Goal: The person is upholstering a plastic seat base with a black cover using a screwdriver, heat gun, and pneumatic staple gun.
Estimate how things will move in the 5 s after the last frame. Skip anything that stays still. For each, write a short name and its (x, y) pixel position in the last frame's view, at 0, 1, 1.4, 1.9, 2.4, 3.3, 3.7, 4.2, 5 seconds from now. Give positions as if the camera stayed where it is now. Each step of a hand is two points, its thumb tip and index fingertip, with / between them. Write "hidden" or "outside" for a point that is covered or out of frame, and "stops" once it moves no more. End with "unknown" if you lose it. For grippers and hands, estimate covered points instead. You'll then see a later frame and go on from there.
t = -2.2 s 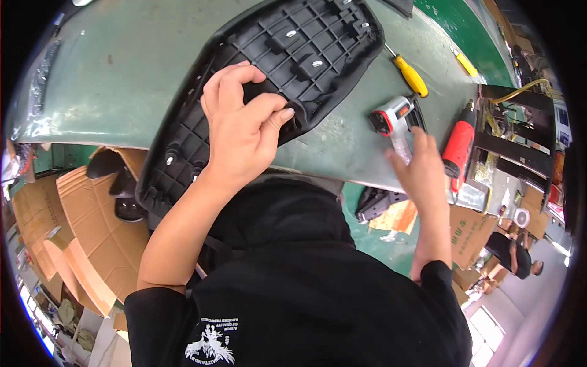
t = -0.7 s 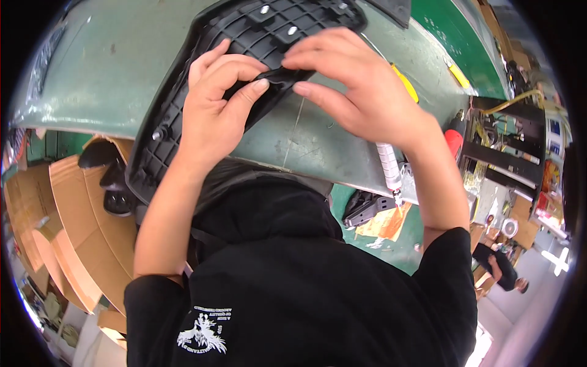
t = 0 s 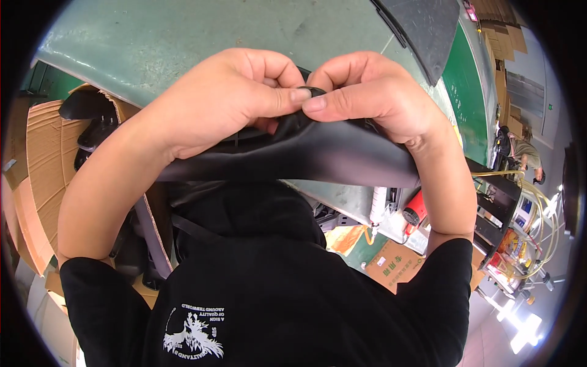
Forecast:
black seat base with cover: (289, 138) (280, 117) (271, 134) (279, 156) (282, 139) (292, 146) (299, 111) (295, 81) (286, 74)
gray and red pneumatic staple gun: (382, 202) (382, 202) (382, 202) (382, 202) (382, 202) (382, 202) (382, 202) (382, 202) (383, 173)
left hand: (311, 98)/(301, 107) (296, 132)/(295, 131) (294, 166)/(291, 153) (319, 174)/(314, 164) (310, 174)/(302, 172) (309, 178)/(313, 177) (311, 144)/(314, 142) (297, 117)/(303, 115) (312, 110)/(309, 108)
right hand: (301, 100)/(310, 110) (304, 105)/(311, 109) (298, 138)/(308, 140) (310, 183)/(327, 177) (347, 190)/(360, 177) (326, 206)/(329, 201) (325, 174)/(328, 168) (318, 150)/(318, 130) (372, 191)/(393, 168)

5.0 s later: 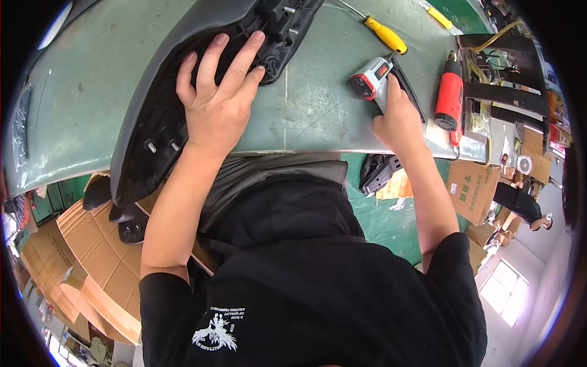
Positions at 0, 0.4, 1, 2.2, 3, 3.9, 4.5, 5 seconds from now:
black seat base with cover: (206, 64) (201, 75) (203, 74) (266, 85) (285, 82) (285, 78) (247, 54) (223, 63)
gray and red pneumatic staple gun: (383, 90) (344, 90) (316, 77) (401, 117) (368, 123) (370, 124) (396, 86) (398, 94)
left hand: (254, 74)/(250, 75) (256, 74)/(253, 75) (259, 76)/(257, 75) (204, 93)/(204, 42) (274, 97)/(236, 25) (258, 97)/(247, 16) (192, 99)/(190, 38) (189, 72)/(185, 67)
right hand: (386, 115)/(392, 79) (343, 114)/(336, 110) (323, 104)/(327, 106) (394, 140)/(391, 134) (358, 151)/(358, 137) (363, 150)/(367, 135) (390, 103)/(401, 90) (419, 111)/(426, 100)

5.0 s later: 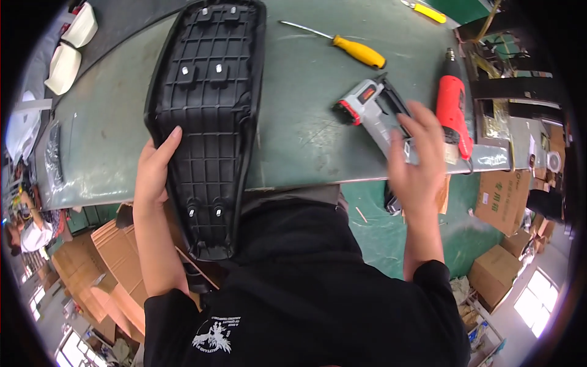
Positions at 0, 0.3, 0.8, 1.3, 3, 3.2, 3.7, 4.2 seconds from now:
black seat base with cover: (206, 115) (206, 128) (163, 138) (114, 180) (205, 139) (210, 131) (209, 130) (224, 126)
gray and red pneumatic staple gun: (376, 112) (376, 112) (376, 112) (376, 112) (376, 112) (376, 112) (376, 107) (332, 123)
left hand: (176, 130)/(178, 121) (169, 141)/(186, 133) (133, 196)/(142, 143) (170, 310)/(122, 246) (204, 159)/(170, 106) (204, 159)/(186, 96) (208, 160)/(185, 97) (216, 167)/(195, 98)
right hand: (399, 132)/(405, 117) (268, 144)/(268, 97) (241, 201)/(224, 71) (278, 110)/(199, 70) (323, 78)/(328, 91) (381, 128)/(389, 99) (384, 134)/(387, 100) (344, 145)/(344, 139)

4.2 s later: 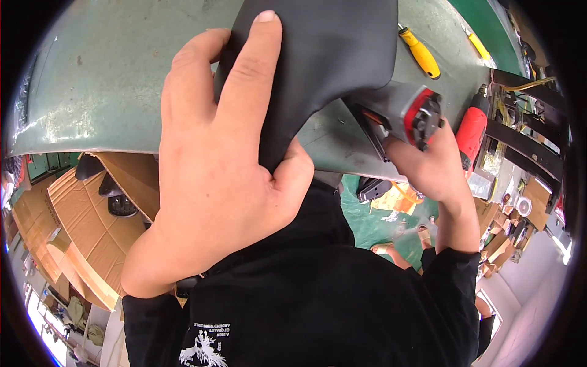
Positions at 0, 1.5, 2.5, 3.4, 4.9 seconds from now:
black seat base with cover: (298, 78) (262, 78) (196, 60) (207, 52) (262, 92)
gray and red pneumatic staple gun: (394, 119) (322, 111) (420, 130) stops
left hand: (253, 130)/(275, 19) (238, 121)/(218, 25) (164, 107)/(179, 81) (204, 104)/(220, 92) (105, 81)/(145, 6)
right hand: (391, 144)/(390, 137) (332, 136)/(337, 129) (362, 130)/(394, 90) (230, 278)/(175, 224) (307, 34)/(288, 22)

